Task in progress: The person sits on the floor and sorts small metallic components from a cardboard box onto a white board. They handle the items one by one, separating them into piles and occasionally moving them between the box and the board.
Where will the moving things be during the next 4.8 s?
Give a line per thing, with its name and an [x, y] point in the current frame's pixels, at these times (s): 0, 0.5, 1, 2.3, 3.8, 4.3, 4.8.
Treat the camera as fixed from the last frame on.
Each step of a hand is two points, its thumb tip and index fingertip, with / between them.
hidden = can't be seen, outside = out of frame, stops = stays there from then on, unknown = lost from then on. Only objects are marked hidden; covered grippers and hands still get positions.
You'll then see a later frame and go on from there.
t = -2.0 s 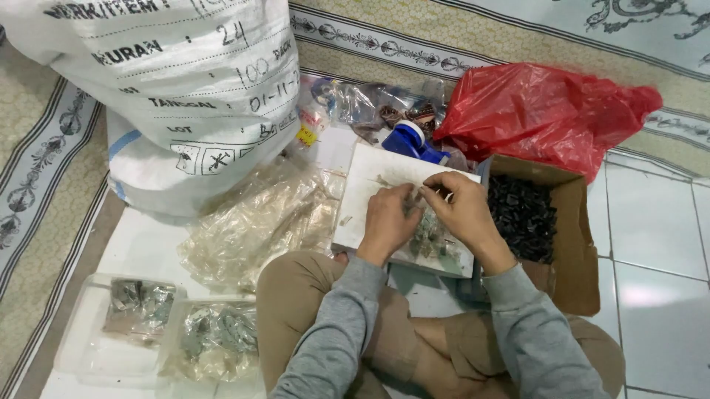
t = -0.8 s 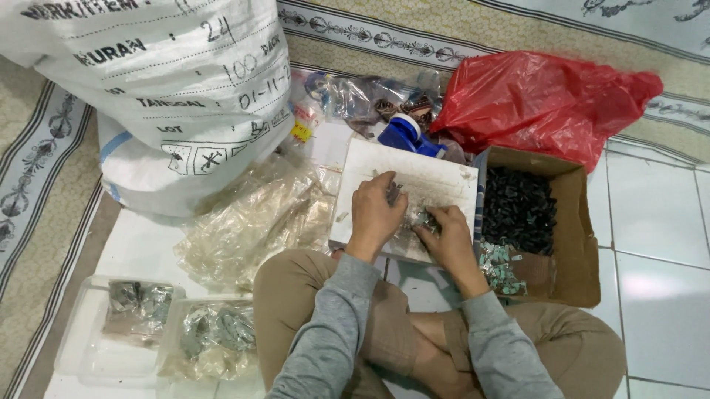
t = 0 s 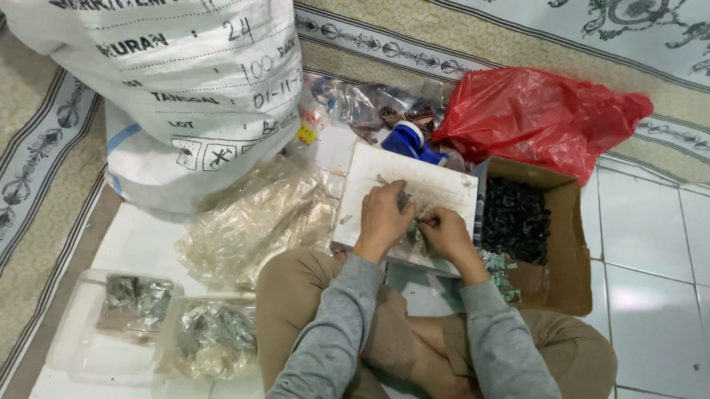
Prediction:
right hand: [421, 229]/[423, 222] [433, 181]/[436, 180] [424, 194]/[427, 193] [424, 233]/[431, 225] [426, 197]/[431, 190] [426, 230]/[429, 223] [427, 228]/[425, 229]

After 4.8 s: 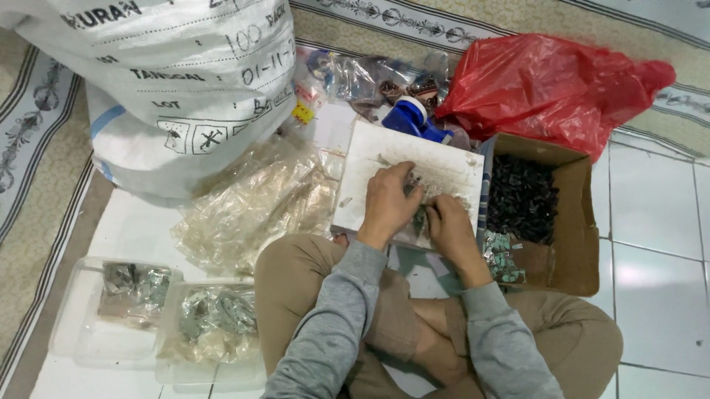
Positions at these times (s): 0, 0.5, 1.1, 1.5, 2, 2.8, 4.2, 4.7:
right hand: [428, 209]/[426, 210] [422, 215]/[421, 207] [442, 194]/[447, 187] [426, 181]/[422, 175] [427, 203]/[424, 189] [427, 206]/[425, 198] [419, 202]/[419, 193] [452, 206]/[448, 189]

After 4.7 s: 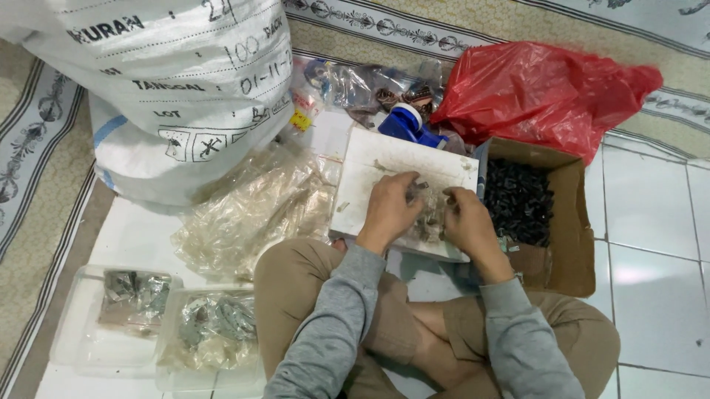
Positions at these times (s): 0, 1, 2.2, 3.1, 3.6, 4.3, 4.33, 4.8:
small clear plastic bag of metal clips: [417, 193] [420, 203] [413, 212] stops
left hand: [419, 198]/[416, 174] [411, 190]/[409, 188] [404, 213]/[403, 212] [405, 216]/[403, 214] [403, 215]/[399, 215] [412, 207]/[408, 210] [410, 208]/[407, 210] [404, 215]/[403, 217]
right hand: [449, 210]/[445, 194] [446, 192]/[444, 189] [450, 225]/[472, 201] [445, 227]/[463, 200] [424, 226]/[432, 205] [440, 218]/[440, 208] [439, 218]/[440, 207] [434, 217]/[440, 212]

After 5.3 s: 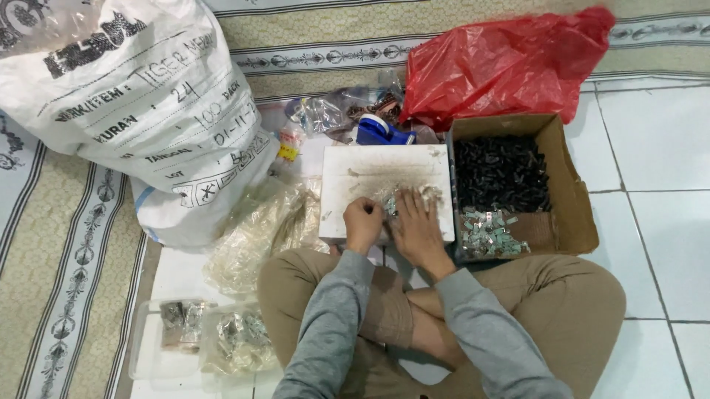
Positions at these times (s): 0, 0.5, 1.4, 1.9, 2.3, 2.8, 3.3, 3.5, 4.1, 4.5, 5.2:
small clear plastic bag of metal clips: [390, 206] [403, 212] [195, 314] [186, 318] stops
left hand: [376, 205]/[378, 206] [382, 206]/[382, 207] [168, 351]/[170, 352] [205, 321]/[190, 325] [321, 289]/[275, 270] [370, 308]/[342, 277] [477, 231]/[480, 213] [478, 233]/[482, 210] [479, 230]/[484, 221] [485, 229]/[488, 219] [504, 227]/[501, 220]
right hand: [392, 219]/[396, 193] [411, 213]/[412, 191] [174, 331]/[174, 304] [262, 304]/[271, 265] [337, 306]/[334, 264] [408, 331]/[403, 304] [515, 230]/[520, 226] [504, 237]/[513, 213] [506, 225]/[501, 210] [494, 232]/[490, 218] [507, 234]/[506, 225]

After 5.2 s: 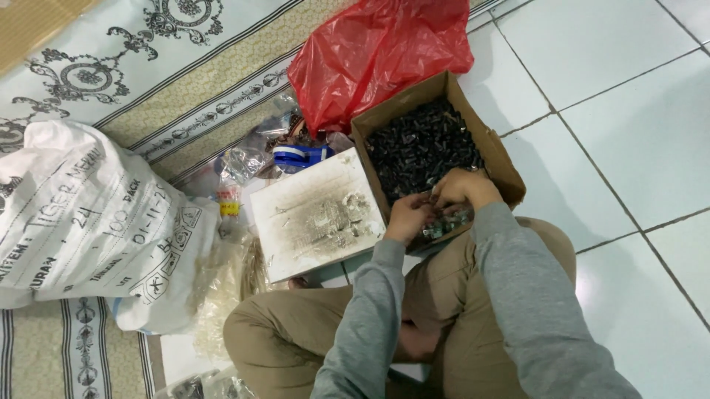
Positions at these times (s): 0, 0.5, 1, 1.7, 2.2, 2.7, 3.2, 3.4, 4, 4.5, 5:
bunch of small silver metal clips: [430, 201] [426, 202] [428, 201] [422, 192] [355, 201] [311, 216] [316, 216] stops
left hand: [433, 207]/[433, 198] [425, 200]/[425, 194] [423, 198]/[427, 196] [417, 198]/[415, 181] [350, 210]/[346, 191] [301, 222]/[297, 201] [431, 221]/[430, 207] [432, 215]/[434, 203] [435, 216]/[440, 211] [429, 216]/[436, 208] [437, 217]/[438, 212]
right hand: [430, 216]/[433, 204] [431, 202]/[428, 198] [431, 196]/[428, 193] [429, 192]/[428, 184] [362, 203]/[357, 189] [349, 195]/[336, 189] [471, 211]/[475, 196] [466, 211]/[470, 200] [452, 215]/[445, 208] [449, 218]/[441, 200] [443, 218]/[441, 209]

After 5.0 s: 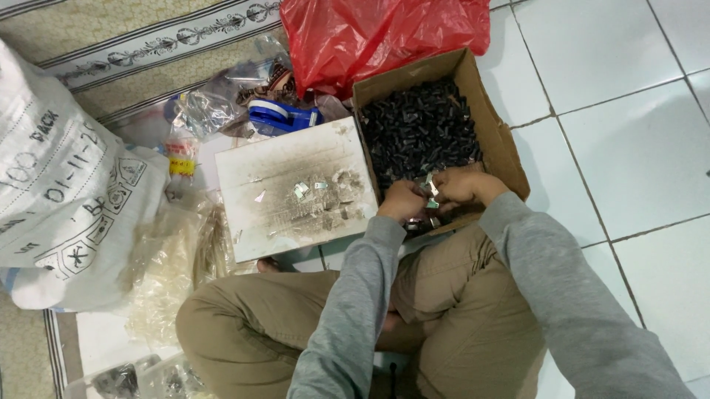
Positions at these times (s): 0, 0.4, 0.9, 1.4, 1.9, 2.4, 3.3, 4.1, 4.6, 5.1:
bunch of small silver metal clips: [427, 195] [429, 196] [424, 193] [426, 193] [429, 190] [403, 169] [324, 179] [312, 183] stops
left hand: [427, 205]/[426, 200] [434, 204]/[429, 200] [426, 207]/[426, 200] [428, 195]/[430, 191] [426, 184]/[431, 179] [394, 176]/[399, 166] [314, 186]/[306, 165] [413, 203]/[415, 206] [416, 202]/[419, 203] [420, 202]/[421, 200]
right hand: [432, 207]/[428, 196] [430, 198]/[433, 191] [461, 196]/[473, 193] [446, 190]/[456, 190] [439, 184]/[434, 177] [403, 178]/[405, 165] [423, 154]/[420, 142] [437, 202]/[439, 202] [437, 208]/[436, 200] [438, 200]/[428, 192]

